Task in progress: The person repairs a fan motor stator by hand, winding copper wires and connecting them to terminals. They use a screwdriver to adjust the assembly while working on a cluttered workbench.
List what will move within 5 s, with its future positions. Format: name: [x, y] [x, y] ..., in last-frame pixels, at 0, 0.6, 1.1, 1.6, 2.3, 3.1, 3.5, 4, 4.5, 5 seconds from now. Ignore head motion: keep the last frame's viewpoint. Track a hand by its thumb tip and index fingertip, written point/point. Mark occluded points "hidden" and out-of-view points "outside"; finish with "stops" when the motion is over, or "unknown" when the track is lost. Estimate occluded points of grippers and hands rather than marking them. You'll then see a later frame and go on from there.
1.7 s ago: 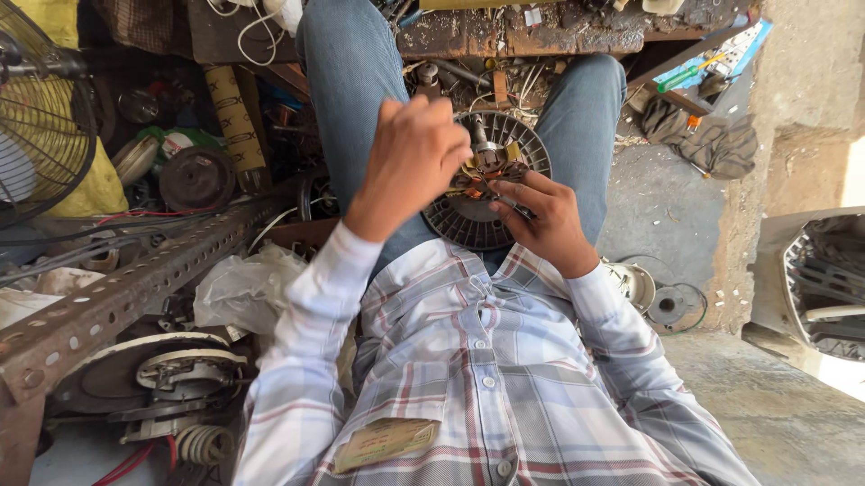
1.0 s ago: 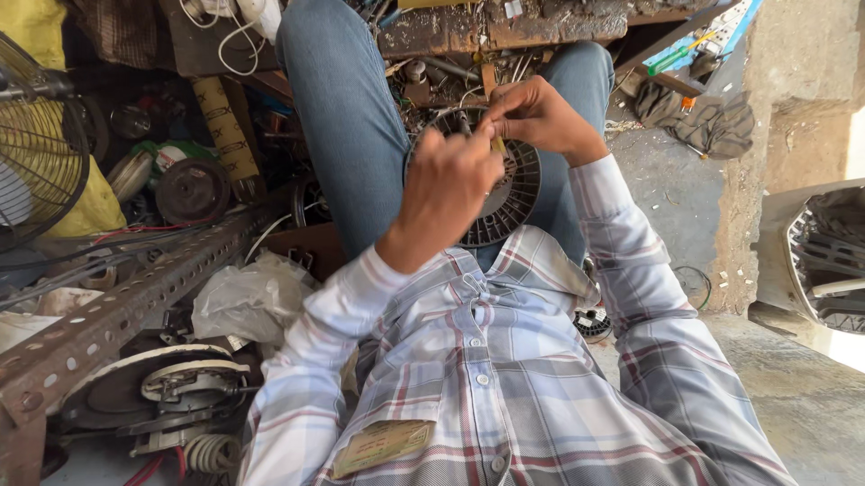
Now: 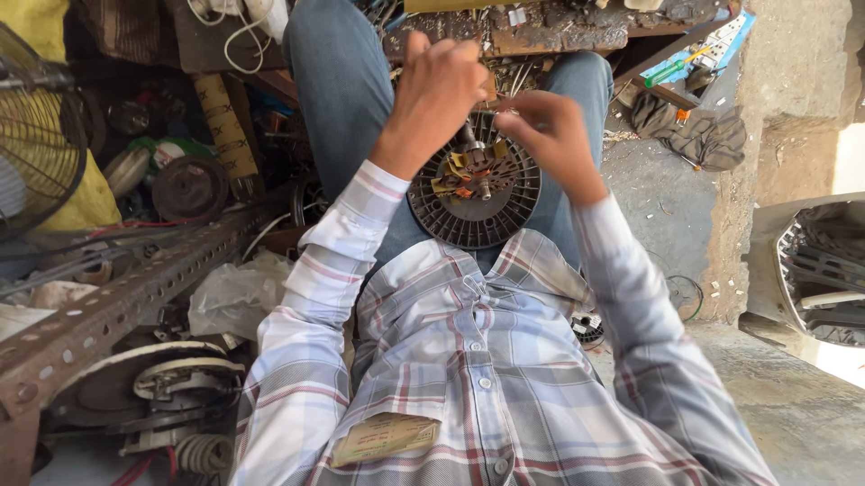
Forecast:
thin copper winding wire: [489, 105] [489, 189] [504, 174] [477, 218] [460, 134] stops
left hand: [484, 86]/[472, 89] [491, 232]/[491, 221] [498, 214]/[497, 206] [477, 237]/[470, 232] [458, 126]/[448, 121] [461, 129]/[452, 130] stops
right hand: [500, 122]/[505, 121] [501, 140]/[489, 136] [519, 144]/[513, 136] [492, 203]/[485, 185] [482, 201]/[483, 173] [484, 164]/[499, 143] [483, 162]/[497, 148] [482, 162]/[497, 144] [460, 186]/[459, 152] [457, 183]/[458, 146]

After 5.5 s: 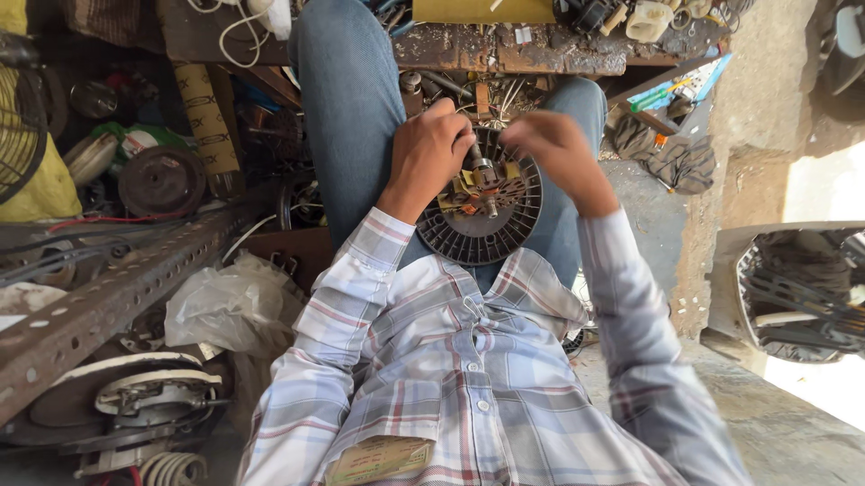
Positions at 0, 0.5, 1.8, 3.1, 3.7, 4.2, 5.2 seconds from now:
fan motor stator on round black ribbed cover: [481, 189] [481, 189] [481, 189] [486, 205] [483, 216] [487, 199] [497, 193]
thin copper winding wire: [474, 139] [475, 137] [491, 232] [481, 208] [491, 151] [509, 202] [518, 192]
left hand: [475, 136]/[463, 136] [478, 127]/[463, 132] [473, 263]/[473, 264] [474, 213]/[464, 216] [491, 143]/[481, 140] [501, 241]/[511, 227] [525, 237]/[518, 203]
right hand: [512, 133]/[508, 136] [473, 162]/[468, 158] [509, 163]/[506, 166] [501, 234]/[502, 213] [503, 162]/[503, 161] [512, 171]/[508, 163] [518, 149]/[523, 141]

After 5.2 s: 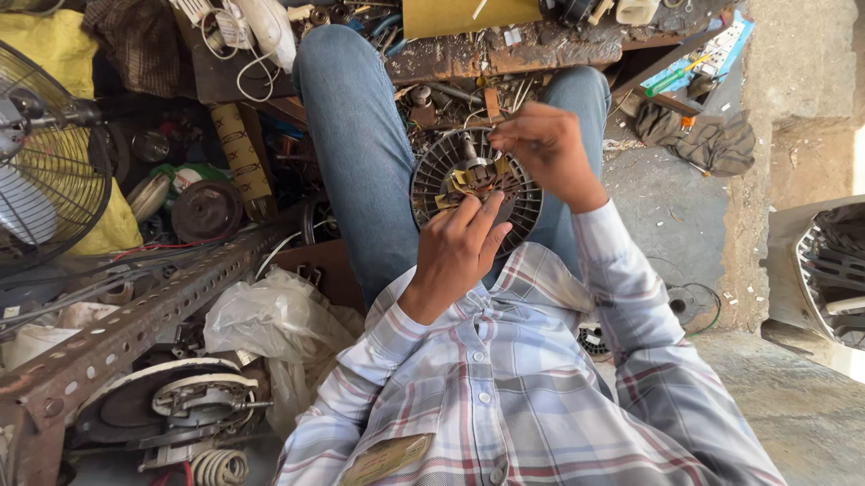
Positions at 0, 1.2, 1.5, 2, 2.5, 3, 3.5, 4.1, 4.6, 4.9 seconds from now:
thin copper winding wire: [500, 182] [464, 155] [453, 138] [486, 135] [480, 222] [456, 175] [486, 119] [468, 225] [448, 152] [473, 121]
left hand: [509, 226]/[500, 193] [467, 142]/[454, 142] [457, 134]/[443, 133] [483, 132]/[471, 136] [478, 251]/[475, 243] [451, 171]/[441, 179] [487, 83]/[478, 95] [465, 249]/[462, 241] [446, 142]/[437, 147] [475, 101]/[465, 108]
right hand: [498, 141]/[500, 133] [489, 228]/[489, 200] [491, 227]/[492, 200] [485, 144]/[479, 138] [508, 166]/[517, 168] [486, 224]/[483, 200] [480, 132]/[472, 124] [492, 197]/[487, 188] [487, 224]/[486, 203] [483, 131]/[487, 123]

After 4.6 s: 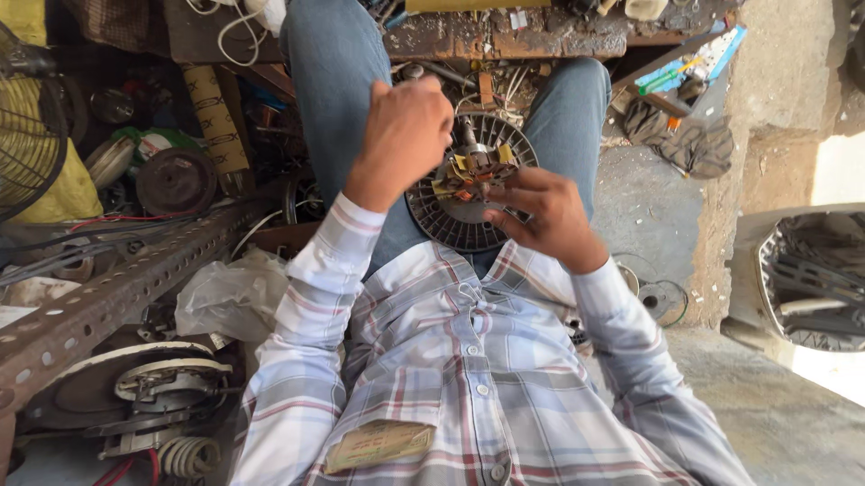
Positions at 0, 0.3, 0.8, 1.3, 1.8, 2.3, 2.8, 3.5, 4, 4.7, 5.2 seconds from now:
thin copper winding wire: [453, 138] [480, 107] [493, 189] [461, 151] [489, 113] [495, 206] [460, 143] [506, 142] [465, 204] [513, 103] [467, 208]
left hand: [450, 127]/[441, 132] [484, 85]/[474, 92] [483, 220]/[476, 228] [462, 151]/[445, 157] [498, 79]/[484, 87] [480, 228]/[483, 224] [462, 139]/[449, 140] [493, 171]/[490, 177] [458, 214]/[443, 218] [501, 91]/[492, 99] [462, 236]/[458, 222]
right hand: [490, 217]/[491, 195] [489, 118]/[494, 109] [510, 143]/[506, 136] [480, 219]/[482, 186] [490, 124]/[491, 117] [515, 136]/[510, 128] [482, 216]/[481, 182] [504, 135]/[496, 129] [490, 203]/[486, 179] [494, 123]/[488, 113] [487, 195]/[484, 173]

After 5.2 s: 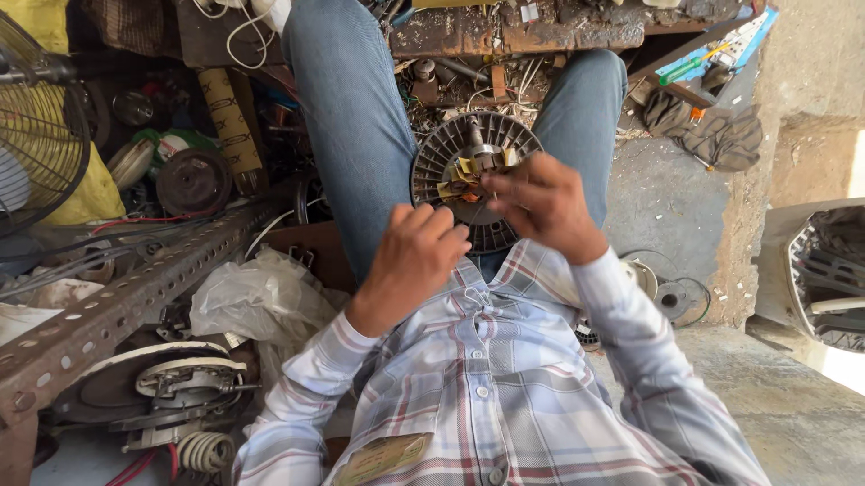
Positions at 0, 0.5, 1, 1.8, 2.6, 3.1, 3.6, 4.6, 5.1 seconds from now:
fan motor stator on round black ribbed cover: [478, 175] [491, 180] [491, 180] [478, 183] [432, 170] [432, 170] [481, 191] [483, 183] [481, 181]
thin copper winding wire: [474, 220] [466, 127] [509, 131] [479, 149] [509, 122] [482, 221] [472, 191] [489, 91] [500, 183]
left hand: [469, 248]/[465, 234] [472, 127]/[461, 127] [505, 158]/[500, 169] [481, 146]/[467, 147] [493, 150]/[483, 165] [471, 257]/[472, 240] [469, 187]/[450, 190] [503, 52]/[485, 57] [502, 227]/[498, 214]
right hand: [494, 206]/[491, 185] [525, 179]/[531, 186] [510, 135]/[504, 130] [496, 226]/[495, 193] [499, 148]/[495, 142] [506, 146]/[505, 136] [486, 237]/[493, 201] [486, 127]/[479, 123] [504, 142]/[496, 136]

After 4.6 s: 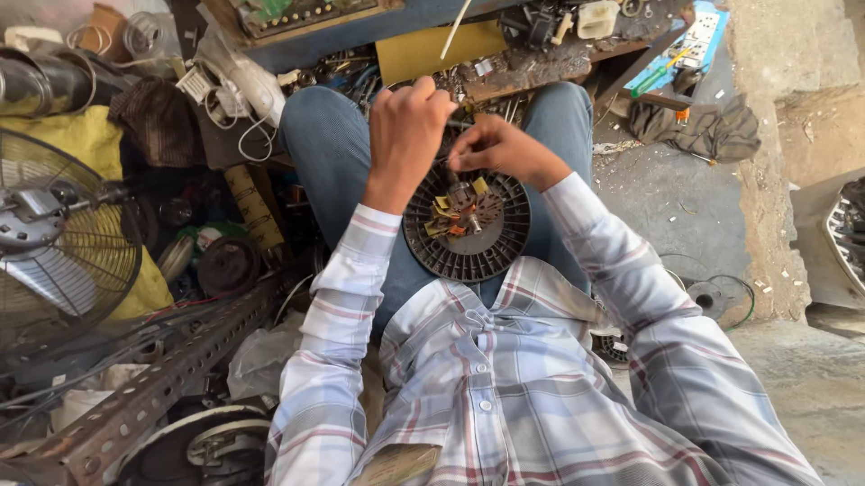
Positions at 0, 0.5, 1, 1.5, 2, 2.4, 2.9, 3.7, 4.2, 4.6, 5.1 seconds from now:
fan motor stator on round black ribbed cover: [466, 215] [464, 213] [465, 206] [463, 206] [463, 206] [458, 210] [457, 209] [448, 220] [435, 225] [435, 225] [446, 217]
thin copper winding wire: [451, 135] [477, 212] [446, 224] [451, 138] [477, 188] [459, 248] [438, 132] [459, 270] [444, 149] [472, 153] [455, 250]
left hand: [454, 102]/[439, 109] [485, 251]/[479, 240] [446, 222]/[429, 231] [449, 116]/[434, 129] [476, 209]/[469, 211] [457, 259]/[453, 261] [437, 120]/[425, 130] [462, 288]/[451, 281] [448, 148]/[440, 149] [461, 171]/[455, 178] [454, 262]/[443, 272]
right hand: [458, 166]/[452, 163] [475, 176]/[467, 172] [477, 244]/[469, 219] [510, 150]/[535, 163] [477, 173]/[473, 169] [483, 234]/[474, 219] [482, 150]/[487, 160] [480, 239]/[465, 225] [489, 187]/[501, 194] [476, 159]/[472, 156] [478, 240]/[465, 217]

